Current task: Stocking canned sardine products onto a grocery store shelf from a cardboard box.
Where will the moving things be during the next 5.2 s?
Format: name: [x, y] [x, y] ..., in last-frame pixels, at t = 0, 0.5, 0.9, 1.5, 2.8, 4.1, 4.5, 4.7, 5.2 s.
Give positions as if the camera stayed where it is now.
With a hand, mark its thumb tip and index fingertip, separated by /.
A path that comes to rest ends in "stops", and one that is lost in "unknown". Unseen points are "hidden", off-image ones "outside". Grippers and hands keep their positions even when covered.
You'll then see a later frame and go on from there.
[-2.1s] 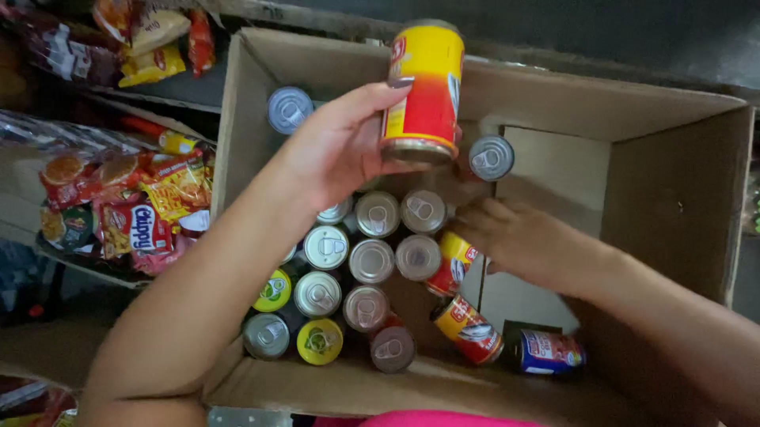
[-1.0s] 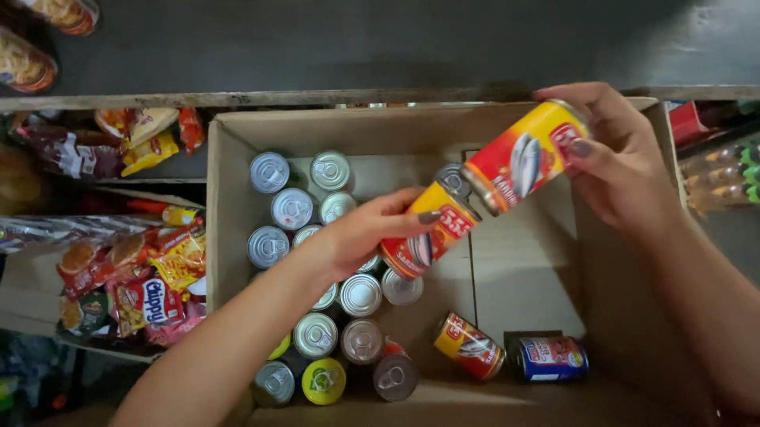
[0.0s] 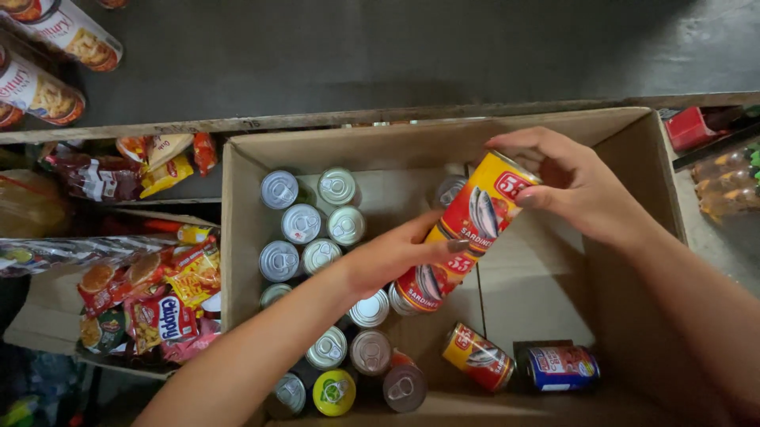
red and yellow 555 sardine can: [432, 273] [435, 259] [400, 183] [432, 13] outside outside outside outside outside
red and yellow 555 sardine can: [487, 202] [478, 186] [393, 78] outside outside outside outside outside outside
left hand: [452, 244]/[463, 223] [446, 229]/[458, 199] [389, 145]/[399, 108] [449, 18]/outside outside outside outside outside [438, 31]/outside
right hand: [520, 201]/[496, 146] [581, 142]/[494, 112] [549, 134]/[497, 111] [422, 45]/outside outside outside outside outside outside

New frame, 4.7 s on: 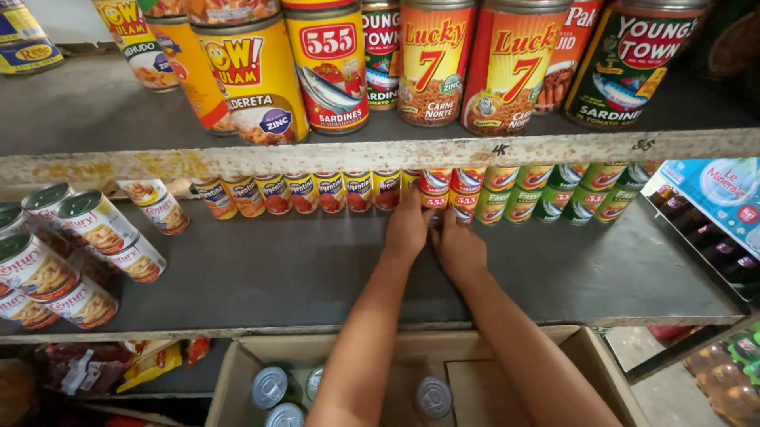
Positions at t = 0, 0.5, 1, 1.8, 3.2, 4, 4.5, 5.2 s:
red and yellow 555 sardine can: [436, 181] [420, 185] stops
yellow-orange can with pull-tab lid: outside outside outside outside [381, 399] stops
left hand: [433, 207]/[419, 189] [414, 309]/[410, 279] outside outside outside outside outside [346, 394]/[307, 369]
right hand: [430, 232]/[447, 218] [436, 226]/[452, 218] [473, 417]/[478, 394] outside outside/[501, 411] outside/[512, 393] outside/[543, 411] outside/[532, 404]

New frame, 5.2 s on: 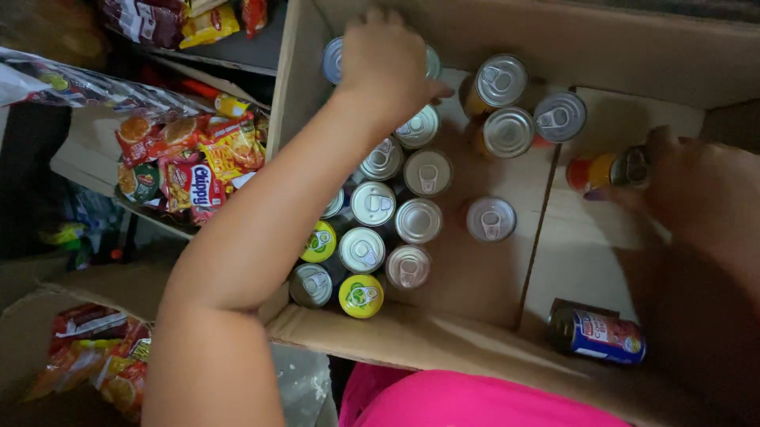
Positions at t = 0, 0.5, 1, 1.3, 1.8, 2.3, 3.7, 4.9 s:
red and yellow 555 sardine can: [608, 171] [616, 150] [732, 71] [654, 128] [637, 134] [638, 127] outside outside
red and yellow 555 sardine can: [427, 64] [489, 59] [535, 166] [537, 193] [534, 202] [543, 200] outside outside
left hand: [446, 89]/[403, 48] [478, 76]/[464, 13] [563, 134]/[570, 124] [576, 180]/[577, 146] [572, 182]/[576, 154] [571, 181]/[585, 148] outside outside
right hand: [603, 202]/[671, 150] [645, 164]/[663, 102] outside [724, 104]/[718, 56] [709, 118]/[695, 73] [703, 114]/[701, 52] outside outside

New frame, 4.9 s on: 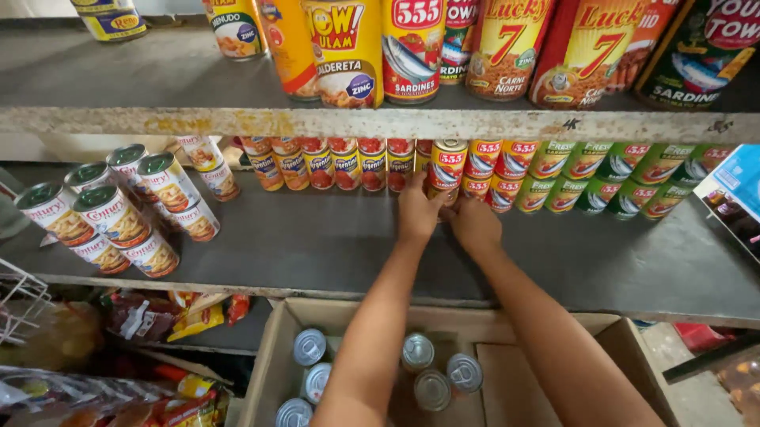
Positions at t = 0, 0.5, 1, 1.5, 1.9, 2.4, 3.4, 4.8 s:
red and yellow 555 sardine can: [370, 412] [370, 412] [370, 412] [370, 412] [370, 412] [370, 412] [370, 412] [394, 353]
red can with grey pull-tab lid: [464, 374] [464, 374] [464, 374] [464, 374] [471, 392] [529, 383] [534, 399] [534, 399]
red can with silver pull-tab lid: outside outside outside outside outside outside outside [512, 397]
orange can with plain silver end: [432, 390] [432, 390] [432, 390] [432, 390] [432, 390] [463, 419] stops
left hand: [449, 191]/[430, 176] [451, 182]/[429, 173] [449, 175]/[428, 156] [447, 327]/[449, 290] outside/[451, 381] [445, 410]/[464, 396] [374, 361]/[380, 335] [406, 364]/[395, 317]
right hand: [439, 211]/[451, 213] [440, 217]/[449, 217] [445, 290]/[462, 291] [491, 383]/[503, 375] [485, 426]/[465, 366] [525, 391]/[550, 352] outside outside/[515, 368]

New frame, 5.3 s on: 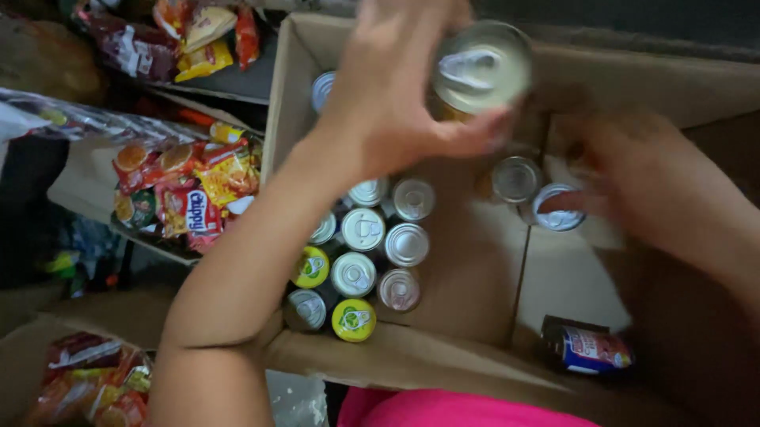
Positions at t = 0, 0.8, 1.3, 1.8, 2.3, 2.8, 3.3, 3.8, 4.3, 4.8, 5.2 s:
red and yellow 555 sardine can: [479, 76] [571, 133] [561, 127] [513, 174] [572, 133] [549, 107] [631, 64] hidden hidden hidden hidden
orange and white can: [321, 174] [321, 174] [313, 173] [360, 96] [438, 126] hidden hidden hidden hidden hidden hidden
left hand: [496, 115]/[467, 10] [317, 204]/[301, 159] [318, 197]/[287, 141] [304, 42]/[324, 37] [444, 147]/[425, 80] [456, 176]/[445, 77] [608, 111]/[596, 47] outside unknown
right hand: [556, 210]/[575, 139] [549, 192]/[566, 127] [543, 183]/[561, 119] [512, 214]/[510, 162] [565, 185]/[573, 120] [536, 166]/[553, 95] [569, 127]/[601, 54] outside unknown

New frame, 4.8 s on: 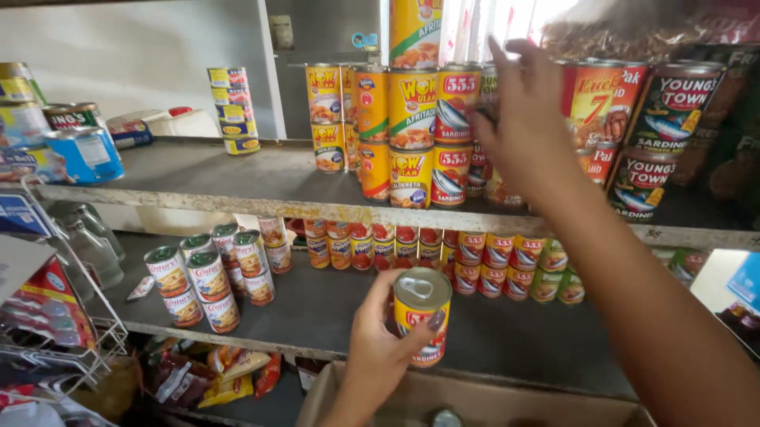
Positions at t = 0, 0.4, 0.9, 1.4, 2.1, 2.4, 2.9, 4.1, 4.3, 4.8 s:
red and yellow 555 sardine can: [422, 317] [420, 325] [463, 367] outside outside outside [501, 373] [467, 348] [464, 352] [452, 337]
red and yellow 555 sardine can: [457, 106] [458, 110] [500, 276] [524, 402] [532, 423] [528, 396] [509, 312] [470, 306] [467, 307] [454, 294]
left hand: [437, 318]/[420, 281] [434, 325]/[420, 286] [469, 366]/[461, 329] outside outside outside/[527, 423] [509, 348]/[505, 329] [474, 341]/[456, 310] [470, 339]/[459, 316] [455, 324]/[439, 302]
right hand: [476, 118]/[500, 43] [445, 127]/[476, 92] [514, 295]/[521, 221] [536, 413]/[536, 366] [556, 417]/[541, 393] [548, 387]/[535, 364] [524, 302]/[527, 287] [477, 326]/[478, 297] [480, 352]/[476, 330] [454, 337]/[468, 330]

